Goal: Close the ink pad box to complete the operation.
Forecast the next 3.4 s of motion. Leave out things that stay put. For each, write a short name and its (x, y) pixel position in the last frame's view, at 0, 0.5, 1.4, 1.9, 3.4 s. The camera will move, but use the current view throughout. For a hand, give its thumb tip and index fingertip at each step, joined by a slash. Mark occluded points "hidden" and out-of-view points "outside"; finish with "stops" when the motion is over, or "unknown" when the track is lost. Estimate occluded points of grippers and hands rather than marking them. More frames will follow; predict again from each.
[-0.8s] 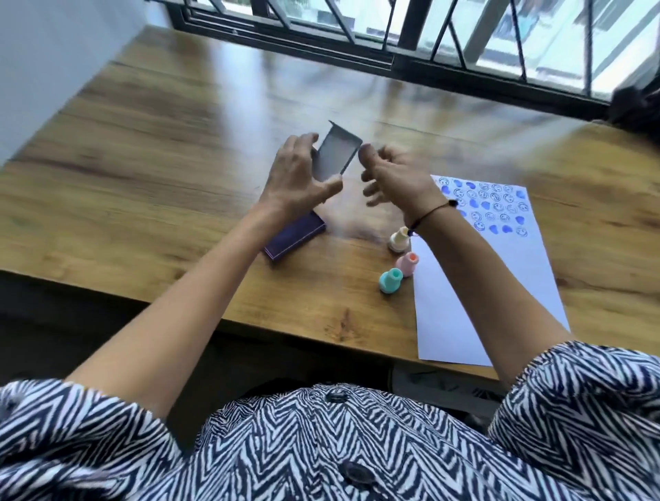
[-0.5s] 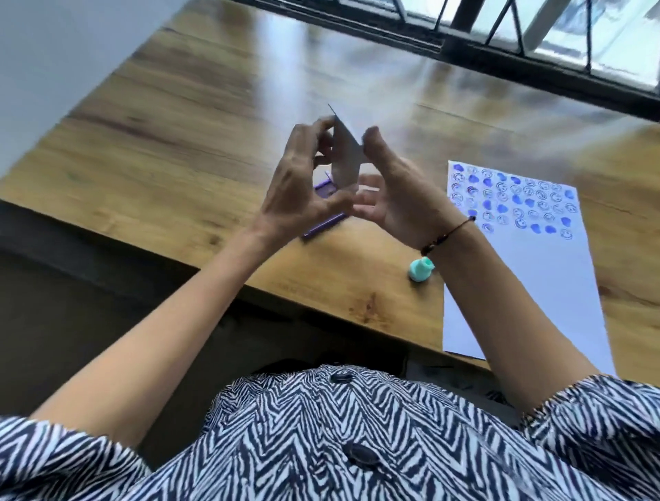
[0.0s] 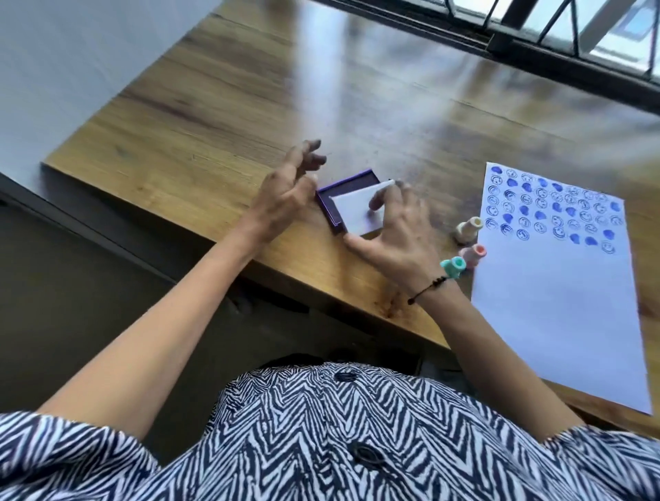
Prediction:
white ink pad lid: (364, 207) (356, 210) (353, 201) (356, 193) (345, 185)
left hand: (316, 178)/(320, 144) (329, 170)/(333, 148) (335, 162)/(337, 143) (333, 156)/(335, 138) (328, 158)/(330, 140)
right hand: (348, 233)/(373, 205) (349, 242)/(368, 213) (344, 232)/(367, 189) (348, 222)/(376, 187) (329, 212)/(359, 184)

